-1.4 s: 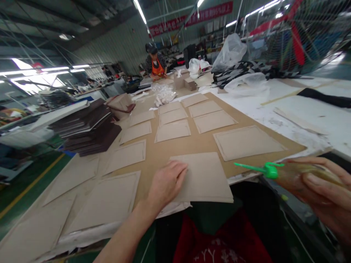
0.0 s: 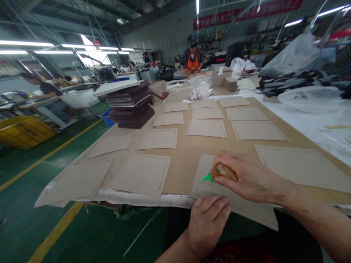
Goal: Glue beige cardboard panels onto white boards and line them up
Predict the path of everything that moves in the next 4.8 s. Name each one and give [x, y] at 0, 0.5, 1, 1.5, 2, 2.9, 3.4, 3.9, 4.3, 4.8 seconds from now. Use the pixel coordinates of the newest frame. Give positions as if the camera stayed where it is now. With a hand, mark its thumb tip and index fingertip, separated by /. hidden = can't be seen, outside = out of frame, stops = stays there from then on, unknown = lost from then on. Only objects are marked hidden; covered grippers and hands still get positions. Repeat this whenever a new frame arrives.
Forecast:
glue bottle with green nozzle: [220, 173] [221, 150] [220, 155] [234, 150] [246, 149] [278, 153] [290, 159] [324, 194] [340, 220] outside
beige cardboard panel: [233, 190] [231, 186] [232, 187] [230, 185] [229, 184] [228, 183] [228, 182] stops
left hand: [229, 214]/[232, 208] [228, 214]/[232, 208] [228, 213]/[233, 207] [227, 214]/[232, 207] [227, 212]/[232, 206] [226, 211]/[232, 206] [223, 208]/[233, 205] [221, 206]/[233, 205] [218, 205]/[232, 206] [218, 205]/[232, 204]
right hand: [217, 176]/[215, 171] [218, 152]/[220, 148] [217, 159]/[218, 154] [229, 153]/[231, 150] [243, 154]/[245, 149] [272, 157]/[276, 153] [282, 163]/[284, 158] [311, 199]/[310, 189] [326, 222]/[321, 208] [350, 249]/[338, 224]

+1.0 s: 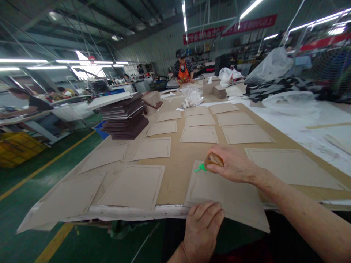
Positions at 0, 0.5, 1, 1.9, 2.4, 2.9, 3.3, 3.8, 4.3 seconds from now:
glue bottle with green nozzle: [211, 161] [223, 156] [234, 154] [263, 156] [274, 161] [304, 193] [319, 217] [339, 237] outside
beige cardboard panel: [226, 192] [224, 191] [223, 190] [222, 189] [222, 187] [222, 188] [221, 188] [221, 186] [223, 184]
left hand: [221, 220]/[226, 213] [221, 221]/[226, 213] [220, 219]/[226, 212] [219, 218]/[226, 212] [217, 215]/[227, 211] [215, 213]/[226, 211] [212, 213]/[226, 212] [212, 212]/[226, 210] [231, 207]/[230, 198]
right hand: [209, 165]/[209, 161] [219, 159]/[221, 155] [232, 158]/[234, 154] [258, 160]/[261, 156] [267, 166]/[269, 160] [294, 198]/[293, 188] [308, 219]/[302, 206] [331, 244]/[318, 221] outside

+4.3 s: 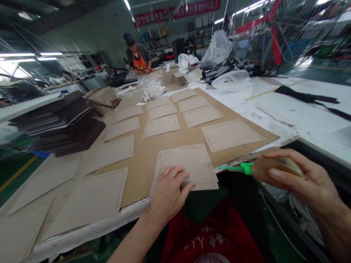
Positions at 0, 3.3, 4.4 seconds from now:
glue bottle with green nozzle: [271, 169] [252, 162] [162, 173]
beige cardboard panel: [185, 167] [234, 104] [234, 104]
left hand: [191, 185]/[189, 177] [172, 205]/[177, 196] [169, 200]/[173, 191]
right hand: [269, 170]/[266, 159] [249, 160]/[247, 151] [162, 178]/[159, 174]

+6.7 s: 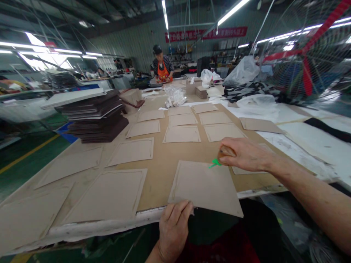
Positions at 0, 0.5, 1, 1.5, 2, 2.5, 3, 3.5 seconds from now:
glue bottle with green nozzle: [225, 155] [232, 156] [269, 192] [283, 212] [263, 178] [259, 174] [299, 233] [301, 228]
beige cardboard panel: [205, 186] [205, 185] [207, 184] [208, 186] [209, 185] [210, 185] [210, 185] [216, 182]
left hand: [185, 210]/[192, 204] [184, 209]/[191, 203] [184, 207]/[192, 202] [183, 207]/[193, 202] [183, 207]/[193, 202] [183, 207]/[193, 202] [183, 206]/[193, 201] [206, 203]/[208, 197]
right hand: [220, 158]/[222, 154] [228, 158]/[230, 154] [260, 196]/[260, 190] [280, 218]/[274, 208] [259, 182]/[259, 175] [254, 177]/[255, 171] [294, 239]/[283, 222] [308, 218]/[283, 206]

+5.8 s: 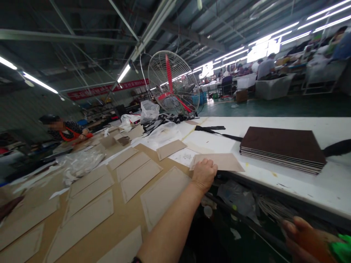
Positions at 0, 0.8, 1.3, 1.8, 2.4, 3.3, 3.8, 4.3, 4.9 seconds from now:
glue bottle with green nozzle: hidden hidden outside outside outside outside outside [113, 244] [114, 238]
beige cardboard panel: [219, 161] [155, 227] stops
beige cardboard panel: [124, 250] outside outside outside outside outside outside outside outside
left hand: [216, 170]/[214, 170] outside outside outside outside outside outside outside outside

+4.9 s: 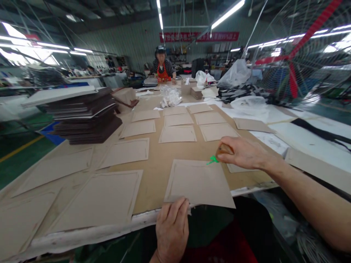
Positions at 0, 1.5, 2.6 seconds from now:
glue bottle with green nozzle: [223, 153] [272, 192] [261, 180]
right hand: [219, 155]/[221, 152] [267, 197]/[264, 185] [255, 185]/[254, 177]

